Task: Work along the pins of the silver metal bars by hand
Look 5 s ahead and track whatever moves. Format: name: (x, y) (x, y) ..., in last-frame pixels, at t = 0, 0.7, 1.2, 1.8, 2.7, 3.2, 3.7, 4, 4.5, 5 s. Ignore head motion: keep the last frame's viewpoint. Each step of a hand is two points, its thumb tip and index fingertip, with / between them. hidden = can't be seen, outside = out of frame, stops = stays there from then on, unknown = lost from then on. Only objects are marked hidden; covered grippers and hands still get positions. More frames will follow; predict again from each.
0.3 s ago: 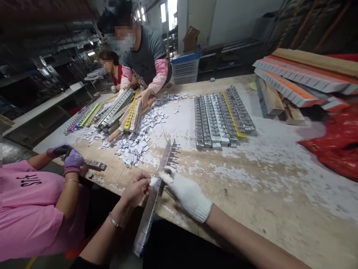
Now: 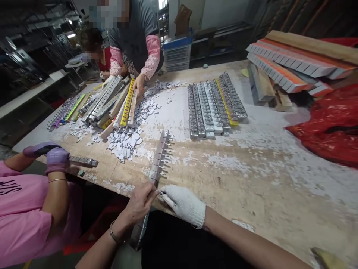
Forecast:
silver metal bar with a row of pins: (153, 178) (152, 180) (152, 176) (153, 177) (153, 174) (153, 173) (154, 171) stops
small hand tool with white handle: (167, 199) (164, 189) (162, 183) (166, 185) hidden hidden hidden hidden hidden (163, 184)
left hand: (156, 190)/(153, 195) (153, 184)/(150, 180) (151, 178)/(148, 173) (140, 165)/(138, 167) (151, 186)/(150, 184) (151, 185)/(150, 182) (151, 183)/(147, 184) (151, 181)/(147, 184) (153, 183)/(150, 184) (149, 174)/(147, 174)
right hand: (163, 194)/(161, 195) (163, 187)/(165, 187) (163, 182)/(163, 181) (164, 182)/(159, 174) (160, 192)/(159, 181) (161, 189)/(158, 181) (162, 189)/(158, 180) (161, 188)/(158, 180) (166, 188)/(166, 189) (163, 182)/(162, 178)

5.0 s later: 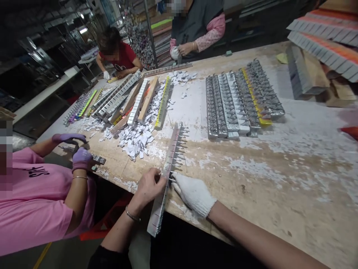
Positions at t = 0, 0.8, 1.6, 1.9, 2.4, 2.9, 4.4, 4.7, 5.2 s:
silver metal bar with a row of pins: (167, 172) (170, 172) (167, 169) (168, 169) (168, 169) (169, 169) (172, 169) (171, 163) (172, 162)
small hand tool with white handle: (176, 187) (183, 205) (175, 195) hidden hidden hidden hidden (180, 193) (180, 190)
left hand: (161, 175)/(158, 175) (177, 198)/(175, 203) (165, 189)/(162, 185) (166, 190)/(164, 183) (166, 189)/(164, 182) (168, 187)/(163, 181) (173, 205)/(174, 209) (168, 190)/(162, 180) (168, 190)/(164, 185)
right hand: (176, 185)/(175, 180) (178, 203)/(176, 199) (173, 192)/(176, 190) (176, 191)/(177, 191) (178, 193)/(178, 191) (178, 187)/(176, 187) unknown

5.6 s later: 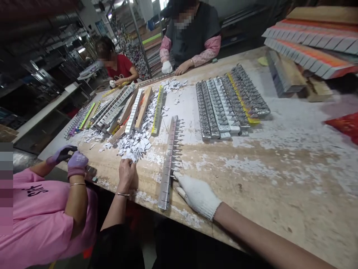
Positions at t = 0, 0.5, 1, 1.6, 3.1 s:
small hand tool with white handle: (180, 191) (182, 189) (170, 202) (180, 191) hidden
left hand: (132, 163)/(132, 162) (131, 159)/(131, 162) (158, 183)/(155, 176) (167, 193)/(165, 187) (168, 194)/(166, 188)
right hand: (180, 186)/(175, 173) (183, 186)/(177, 174) (169, 195)/(165, 177) (184, 190)/(182, 190) (180, 185)/(178, 185)

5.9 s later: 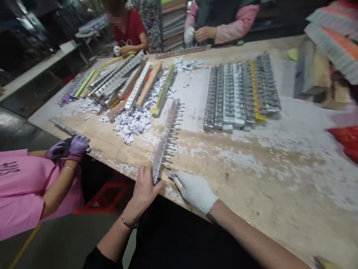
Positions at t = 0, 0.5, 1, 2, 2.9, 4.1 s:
small hand tool with white handle: (177, 182) (169, 179) hidden hidden (168, 182) (164, 179)
right hand: (176, 177)/(177, 180) (168, 177)/(169, 175) (170, 178)/(170, 178) (170, 175)/(167, 175) (170, 178)/(171, 180) (164, 173)/(164, 174)

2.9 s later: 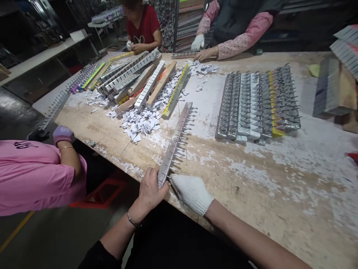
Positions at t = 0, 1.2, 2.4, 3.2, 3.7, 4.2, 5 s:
small hand tool with white handle: (175, 188) (170, 185) (182, 190) (183, 190) (184, 190) (191, 205) (177, 196)
left hand: (164, 182)/(163, 173) (164, 182)/(164, 169) (171, 189)/(169, 190) (168, 189)/(166, 189) (164, 174)/(164, 171) (178, 192)/(175, 195) (164, 188)/(163, 182)
right hand: (177, 185)/(178, 187) (171, 178)/(170, 179) (177, 186)/(177, 172) unknown

